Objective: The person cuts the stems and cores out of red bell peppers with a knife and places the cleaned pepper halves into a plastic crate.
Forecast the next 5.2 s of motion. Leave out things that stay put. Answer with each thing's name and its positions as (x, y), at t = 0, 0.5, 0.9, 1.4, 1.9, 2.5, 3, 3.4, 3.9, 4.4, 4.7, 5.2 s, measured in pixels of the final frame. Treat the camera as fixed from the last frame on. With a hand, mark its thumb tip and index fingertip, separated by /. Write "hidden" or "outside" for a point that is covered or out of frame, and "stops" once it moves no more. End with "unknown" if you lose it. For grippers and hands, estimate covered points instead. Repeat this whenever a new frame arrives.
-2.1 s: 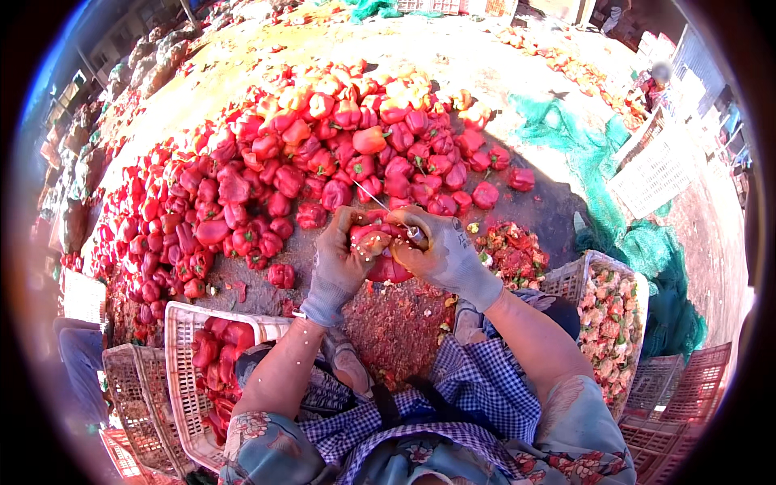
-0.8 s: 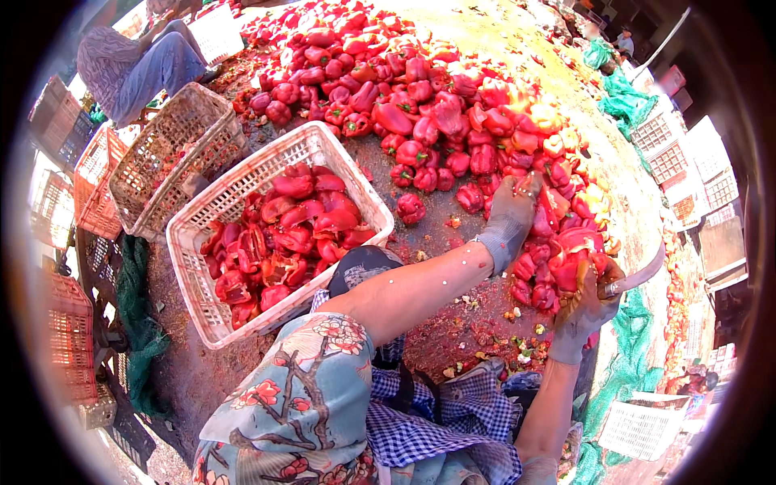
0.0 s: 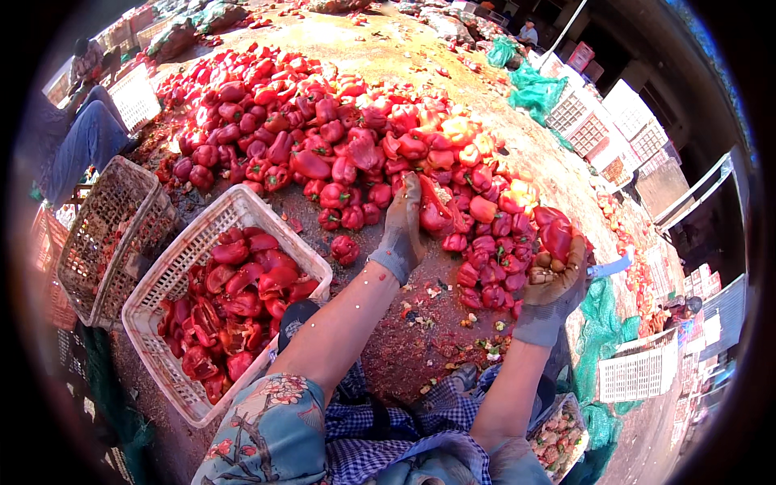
curved knife: (603, 270) (513, 234) (506, 257) (520, 275) (537, 283) (593, 413) (595, 428) (582, 313) (580, 318) (543, 299) (535, 272) (511, 280)
red bell pepper: (434, 209) (441, 254) (444, 259) (449, 271) (461, 276) (245, 261) hidden hidden hidden hidden hidden hidden
red bell pepper: hidden hidden hidden hidden hidden (470, 273) (470, 273) (470, 273) (453, 273) (487, 265) (519, 274) (506, 256)
left hand: (404, 175)/(425, 175) (474, 228)/(471, 229) (492, 267)/(493, 258) (508, 276)/(505, 274) (524, 290)/(524, 277) (273, 243)/(270, 228) (402, 240)/(401, 227) (463, 264)/(471, 250) (446, 272)/(444, 253) (472, 257)/(474, 258) (507, 275)/(506, 258) (490, 269)/(487, 238)
right hand: (576, 240)/(569, 232) (493, 242)/(476, 256) (480, 277)/(478, 278) (494, 295)/(497, 280) (511, 304)/(502, 304) (581, 408)/(589, 403) (586, 420)/(591, 422) (560, 319)/(552, 322) (551, 322)/(546, 321) (523, 308)/(526, 300) (505, 295)/(515, 278) (491, 305)/(500, 292)

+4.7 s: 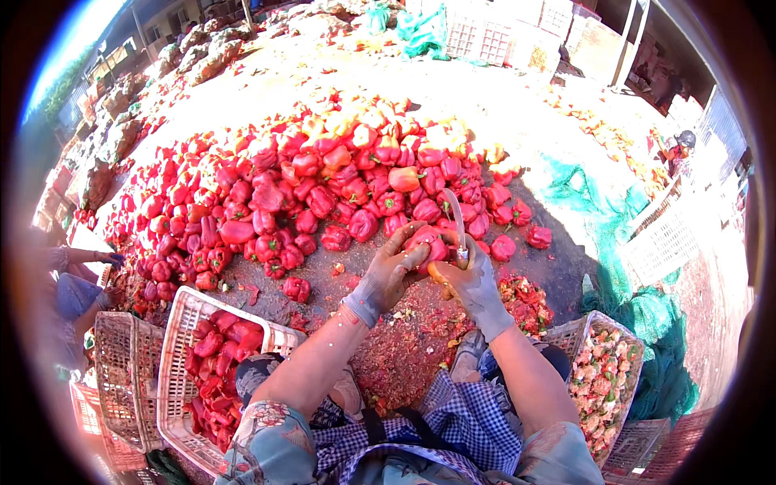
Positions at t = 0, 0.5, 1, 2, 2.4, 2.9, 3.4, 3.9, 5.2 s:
curved knife: (460, 226) (426, 252) (418, 259) (419, 247) (453, 248) (426, 252) (454, 245) (456, 224) (448, 218)
red bell pepper: (424, 245) (376, 243) (382, 241) (401, 270) (409, 282) (403, 277) (406, 278) (387, 272) (363, 271)
left hand: (423, 248)/(422, 227) (390, 256)/(373, 226) (401, 255)/(374, 219) (403, 284)/(396, 256) (402, 291)/(402, 261) (411, 280)/(407, 261) (415, 275)/(414, 261) (400, 256)/(402, 253) (361, 258)/(370, 244)
right hand: (433, 268)/(443, 242) (416, 289)/(420, 271) (410, 301)/(412, 289) (416, 290)/(421, 254) (432, 286)/(428, 269) (416, 290)/(422, 271) (425, 286)/(429, 273) (421, 266)/(418, 252) (408, 251)/(408, 243)

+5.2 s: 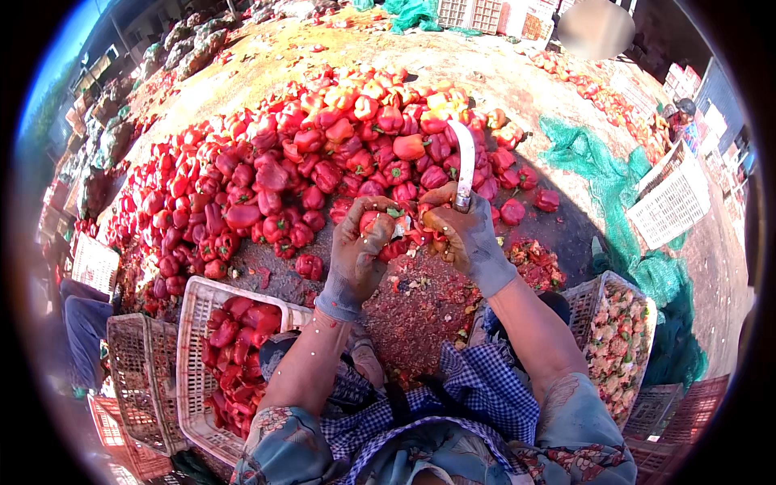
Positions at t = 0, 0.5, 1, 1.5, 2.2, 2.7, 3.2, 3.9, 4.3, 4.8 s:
curved knife: (466, 176) (488, 170) (289, 136) (383, 185) (455, 184) (538, 168) (644, 263) (553, 222) (543, 227) (481, 227)
red bell pepper: (388, 230) (402, 199) (290, 201) (385, 223) (437, 229) (413, 229) hidden hidden hidden hidden
red bell pepper: hidden hidden hidden hidden hidden hidden (423, 227) (423, 227) (427, 226) (450, 194)
left hand: (383, 220)/(389, 206) (362, 180)/(367, 181) (325, 171)/(335, 165) (363, 207)/(393, 192) (439, 219)/(445, 215) (405, 213)/(409, 208) (264, 274)/(260, 259) (417, 253)/(410, 220) (431, 241)/(419, 224) (448, 218)/(434, 177)
right hand: (428, 210)/(426, 204) (435, 202)/(434, 189) (267, 184)/(265, 163) (395, 217)/(380, 176) (437, 219)/(439, 199) (515, 198)/(522, 174) (627, 285)/(628, 276) (522, 246)/(516, 241) (511, 249)/(509, 246) (470, 259)/(472, 246)

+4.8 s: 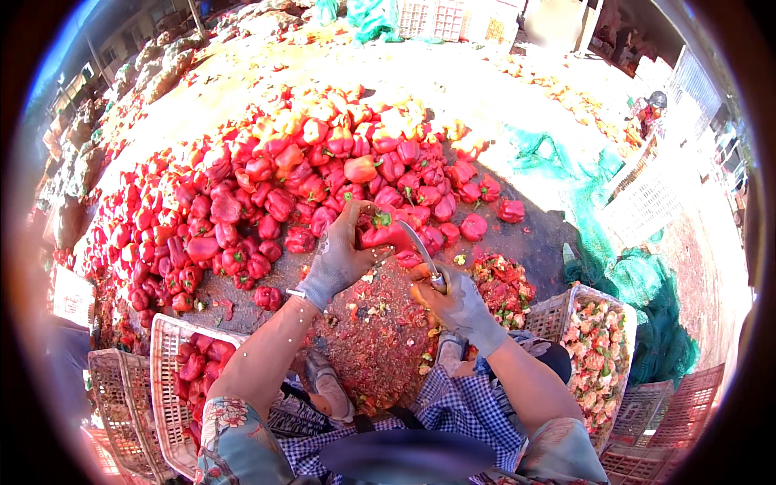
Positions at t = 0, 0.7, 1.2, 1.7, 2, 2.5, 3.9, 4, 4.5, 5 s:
curved knife: (427, 258) (391, 268) (386, 254) (427, 238) (426, 230) (417, 192) (377, 240) (388, 232) (403, 226) (583, 244)
red bell pepper: (384, 230) (339, 229) (360, 274) (364, 297) (346, 274) (319, 248) (370, 280) (376, 278) (383, 295) (221, 287)
left hand: (391, 252)/(373, 209) (339, 241)/(314, 226) (368, 286)/(354, 256) (342, 283)/(349, 265) (331, 249)/(329, 239) (288, 213)/(291, 214) (367, 258)/(381, 252) (371, 257)/(385, 249) (370, 270)/(386, 266) (218, 281)/(218, 268)
right hand: (417, 293)/(418, 280) (398, 301)/(392, 291) (385, 285)/(386, 247) (403, 278)/(400, 266) (396, 264)/(399, 252) (374, 230)/(379, 216) (381, 277)/(391, 241) (388, 269)/(401, 241) (404, 262)/(413, 231) (564, 275)/(566, 262)

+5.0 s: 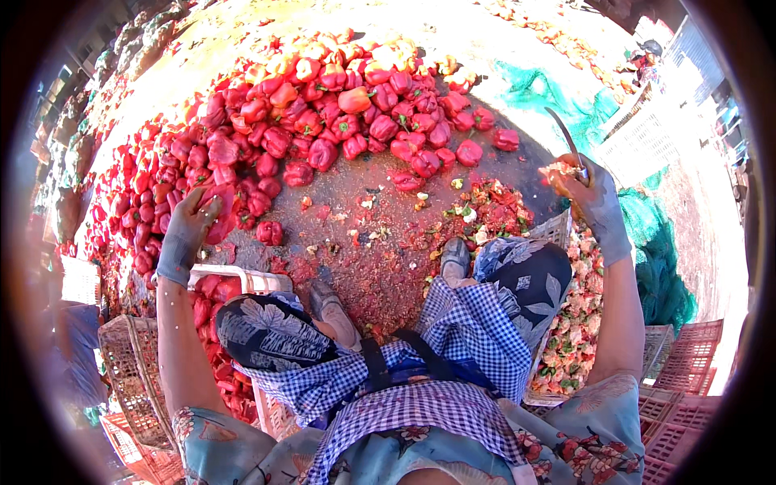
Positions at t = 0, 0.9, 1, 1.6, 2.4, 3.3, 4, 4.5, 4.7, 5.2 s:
curved knife: (574, 149) (544, 144) (543, 141) (532, 141) (388, 171) (447, 111) (450, 113) (486, 115) (474, 128) (467, 136)
red bell pepper: (407, 182) (407, 182) (407, 182) (374, 188) (379, 200) (327, 149) (175, 295) hidden hidden hidden
left hand: (215, 207)/(214, 198) (393, 205)/(390, 186) (395, 204)/(393, 186) (387, 197)/(379, 189) (360, 225)/(374, 189) (337, 174)/(310, 151) (183, 293)/(191, 291) (190, 216)/(190, 214) (249, 222)/(243, 213) (286, 246)/(266, 235)
right hand: (557, 178)/(558, 168) (498, 173)/(501, 169) (499, 170)/(501, 169) (492, 172)/(493, 167) (398, 200)/(398, 174) (447, 138)/(449, 129) (439, 139)/(440, 137) (463, 141)/(471, 151) (453, 152)/(453, 149) (445, 170)/(443, 165)

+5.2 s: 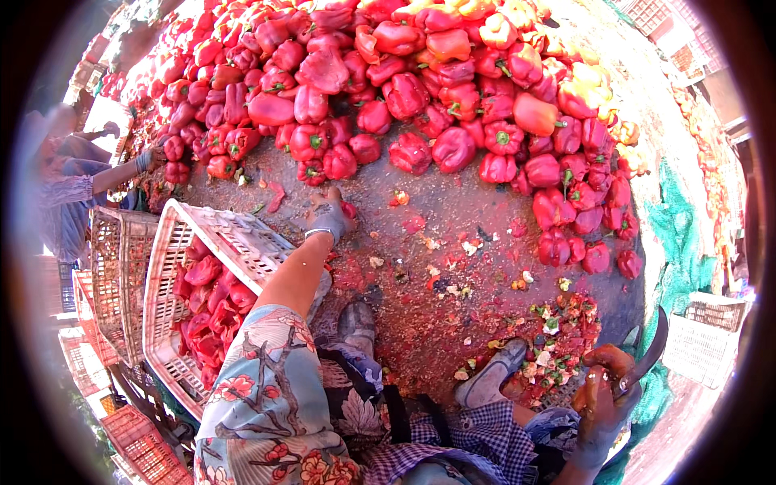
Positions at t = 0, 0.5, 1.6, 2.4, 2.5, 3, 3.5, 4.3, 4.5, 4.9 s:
curved knife: (643, 364) (578, 352) (541, 334) (552, 304) (549, 308) (553, 342) (604, 373) (608, 362) (601, 358) outside
red bell pepper: (344, 215) (468, 194) (569, 323) (528, 317) (526, 325) (525, 374) (535, 414) (530, 354) (508, 314) (409, 268)
left hand: (352, 223)/(336, 194) (472, 239)/(464, 153) (569, 365)/(571, 255) (518, 312)/(535, 245) (525, 335)/(546, 271) (515, 396)/(548, 321) (525, 449)/(562, 357) (509, 314)/(548, 285) (506, 270)/(494, 223) (414, 196)/(432, 182)
right hand: (598, 371)/(600, 358) (538, 390)/(542, 367) (506, 368)/(513, 354) (521, 346)/(571, 290) (518, 352)/(565, 294) (519, 381)/(554, 344) (551, 421)/(558, 383) (546, 398)/(555, 354) (534, 377)/(545, 346) outside/(606, 411)

